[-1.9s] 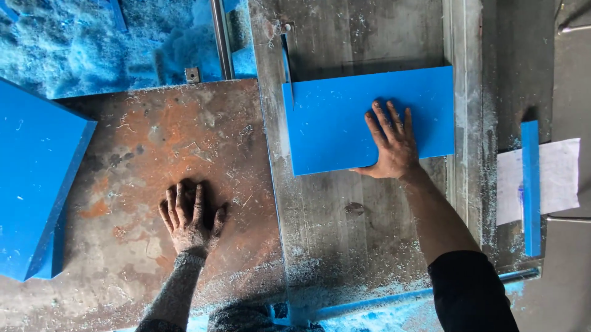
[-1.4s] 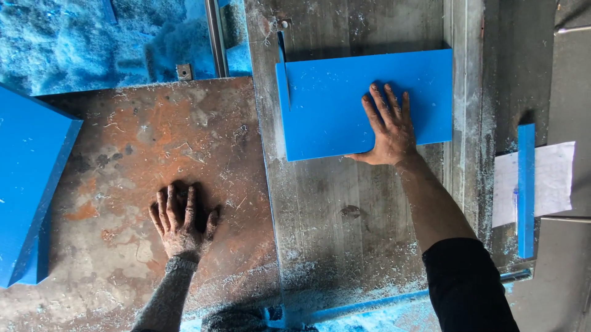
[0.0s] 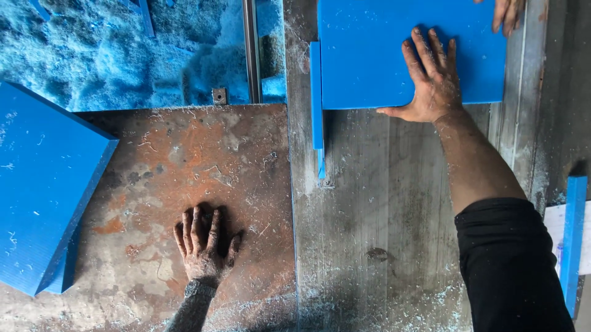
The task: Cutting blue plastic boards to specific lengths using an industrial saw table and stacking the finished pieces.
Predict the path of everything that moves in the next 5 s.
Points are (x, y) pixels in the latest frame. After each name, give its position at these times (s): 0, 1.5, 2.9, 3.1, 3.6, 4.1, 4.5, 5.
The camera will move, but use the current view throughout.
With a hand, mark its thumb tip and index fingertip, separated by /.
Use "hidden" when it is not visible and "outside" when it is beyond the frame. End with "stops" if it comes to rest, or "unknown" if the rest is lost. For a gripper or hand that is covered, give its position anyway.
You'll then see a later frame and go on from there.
short blue plastic board: (413, 51) outside hidden hidden hidden hidden hidden hidden
stack of cut blue boards: (44, 184) (44, 184) (44, 184) (71, 157) (77, 194) (78, 299) (70, 316) outside
rusty metal sliding saw table: (152, 221) outside outside stops
left hand: (237, 236)/(217, 212) (145, 257)/(102, 250) (79, 252)/(89, 247) (70, 227)/(89, 227) (96, 233)/(109, 237) (89, 326)/(107, 319) outside/(95, 326) outside
right hand: (382, 111)/(403, 45) (338, 301)/(348, 290) (149, 136)/(153, 126) (148, 66)/(179, 54) (107, 122)/(154, 103) (111, 224)/(146, 201) (90, 235)/(124, 214) (62, 303)/(86, 278)

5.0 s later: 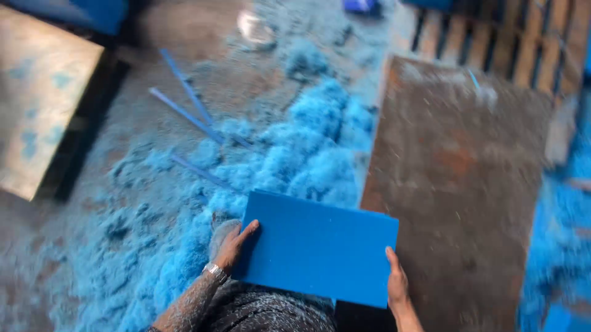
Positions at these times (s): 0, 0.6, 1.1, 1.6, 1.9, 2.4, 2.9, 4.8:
stack of cut blue boards: (316, 249) (166, 207) (46, 200) outside outside outside outside hidden
left hand: (255, 226)/(258, 226) (57, 243)/(84, 234) outside outside outside outside outside unknown
right hand: (392, 255)/(385, 249) (277, 152)/(272, 152) (145, 125)/(152, 125) outside/(11, 102) outside outside outside (122, 235)/(109, 230)

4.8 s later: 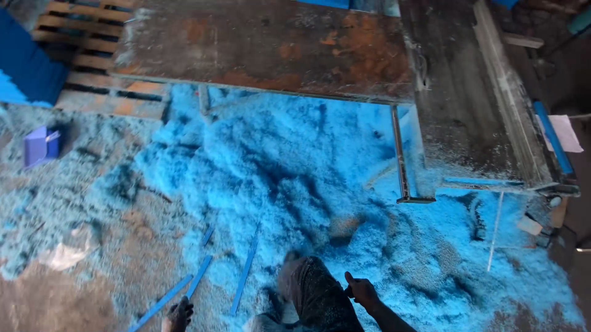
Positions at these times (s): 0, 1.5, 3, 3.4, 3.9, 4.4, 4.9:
long blue plastic board: hidden (347, 4) (315, 7) (320, 8) (329, 6) (322, 31) (325, 36)
rusty metal sliding saw table: (268, 48) (268, 48) (298, 40) (298, 47) (310, 46) (306, 59) (299, 64)
right hand: (346, 272)/(346, 292) (355, 133)/(350, 141) (356, 112)/(350, 120) (351, 77)/(348, 84) (355, 60)/(350, 69) (339, 65)/(332, 77) (346, 55)/(336, 67)

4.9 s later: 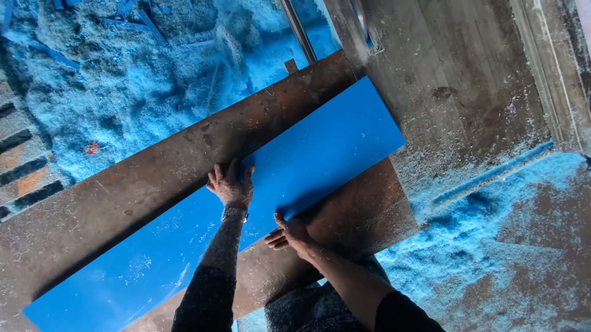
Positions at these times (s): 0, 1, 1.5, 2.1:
long blue plastic board: (222, 210) (261, 156) (253, 143) (302, 159)
left hand: (254, 167)/(237, 158) (292, 130)/(274, 116) (182, 190)/(160, 186) (145, 206)/(112, 217)
right hand: (278, 208)/(271, 234) (426, 65)/(426, 71) (468, 85)/(461, 86) (301, 182)/(288, 206)

